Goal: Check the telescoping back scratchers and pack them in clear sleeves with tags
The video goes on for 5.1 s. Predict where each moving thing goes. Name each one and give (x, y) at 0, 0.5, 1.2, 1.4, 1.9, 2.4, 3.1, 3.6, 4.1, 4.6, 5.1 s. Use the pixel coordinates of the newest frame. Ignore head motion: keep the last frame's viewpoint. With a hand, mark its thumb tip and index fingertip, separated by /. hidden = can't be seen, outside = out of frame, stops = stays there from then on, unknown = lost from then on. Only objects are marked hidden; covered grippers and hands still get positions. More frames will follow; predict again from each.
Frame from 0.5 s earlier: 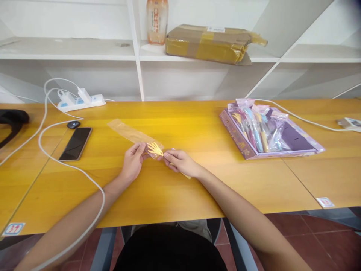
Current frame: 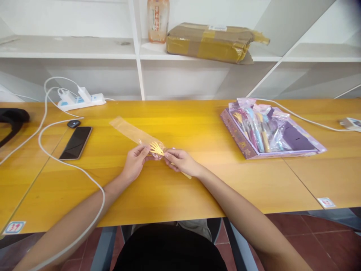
yellow back scratcher: (170, 160) (149, 144) (146, 143) (144, 146) (139, 143) (131, 133) (153, 141) (148, 142) (150, 142) (150, 142) (154, 142)
clear plastic sleeve: (137, 135) (109, 126) (116, 130) (127, 135) (131, 137) (127, 127) (153, 139) (148, 141) (146, 134) (145, 137) (151, 138)
purple paper tag: hidden hidden hidden hidden hidden (172, 152) (177, 147) (179, 156) hidden hidden hidden
left hand: (151, 146)/(154, 150) (132, 135)/(132, 140) (142, 139)/(143, 143) (151, 147)/(152, 151) (163, 159)/(162, 160) (152, 151)/(149, 150) (163, 163)/(161, 162) (160, 156)/(159, 156) (164, 163)/(162, 165) (164, 163)/(163, 168) (163, 159)/(161, 168)
right hand: (163, 153)/(168, 163) (166, 155)/(161, 150) (165, 159)/(161, 152) (164, 165)/(163, 154) (160, 163)/(158, 157) (171, 154)/(171, 145) (175, 143)/(172, 138) (170, 157)/(166, 149) (164, 159)/(167, 159) (164, 156)/(164, 154) (163, 157)/(166, 156)

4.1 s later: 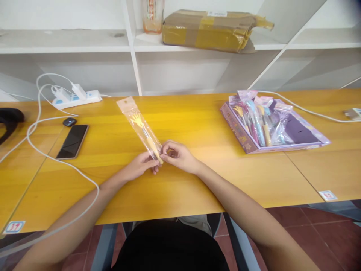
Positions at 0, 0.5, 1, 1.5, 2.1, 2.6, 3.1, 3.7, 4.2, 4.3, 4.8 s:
yellow back scratcher: (147, 139) (146, 139) (151, 139) (153, 142) (155, 179) (160, 194) (162, 197) stops
clear plastic sleeve: (142, 131) (141, 134) (148, 135) (151, 139) (156, 181) (161, 197) (165, 199) stops
purple paper tag: hidden hidden hidden hidden hidden (180, 153) (160, 146) stops
left hand: (161, 161)/(160, 162) (162, 160)/(161, 165) (161, 156)/(160, 166) (160, 158)/(158, 167) (148, 143)/(146, 144) (151, 144)/(150, 154) (159, 153)/(159, 153) (162, 160)/(165, 152) (161, 160)/(164, 151) (162, 160)/(164, 149) (161, 159)/(155, 137)
right hand: (161, 156)/(165, 156) (161, 153)/(162, 151) (160, 154)/(164, 153) (162, 157)/(164, 157) (167, 166)/(169, 161) (175, 155)/(180, 151) (164, 148)/(157, 148) (166, 145)/(161, 143) (166, 145)/(162, 145) (165, 144)/(165, 146) (166, 144)/(166, 142)

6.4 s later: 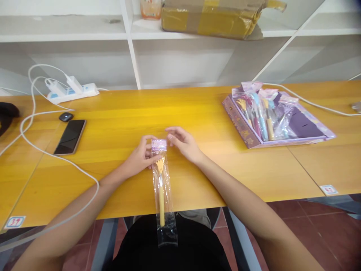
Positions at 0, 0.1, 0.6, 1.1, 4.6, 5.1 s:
yellow back scratcher: (161, 190) (162, 190) (162, 193) (165, 165) hidden hidden
clear plastic sleeve: (163, 193) (163, 193) (164, 195) (165, 165) hidden hidden
purple paper tag: (159, 145) (160, 144) (160, 147) (141, 132) hidden hidden
left hand: (163, 156)/(156, 142) (162, 157)/(158, 148) (164, 159)/(160, 153) (150, 140)/(134, 142) (84, 140)/(65, 135) (89, 135)/(70, 126)
right hand: (168, 137)/(165, 132) (161, 145)/(160, 139) (159, 149)/(162, 147) (159, 153)/(162, 152) unknown

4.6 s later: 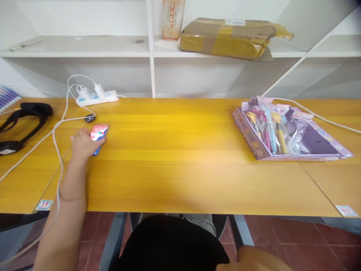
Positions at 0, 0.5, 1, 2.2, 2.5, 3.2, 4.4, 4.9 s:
blue back scratcher in clear sleeve: (272, 134) (272, 134) hidden hidden (243, 108) (173, 153) (150, 187) (148, 186)
pink back scratchers in clear sleeves: (264, 134) hidden hidden hidden (227, 111) hidden (205, 128) (205, 128)
yellow back scratcher in clear sleeve: hidden hidden hidden hidden hidden (180, 142) (222, 132) (222, 132)
purple paper tag: hidden hidden hidden hidden hidden (155, 127) (174, 149) (175, 152)
left hand: (105, 139)/(89, 132) (110, 135)/(95, 125) (163, 147)/(166, 140) (160, 147)/(165, 142) (165, 148)/(167, 141) (162, 141)/(154, 132) (175, 156)/(174, 156) (176, 159)/(175, 160)

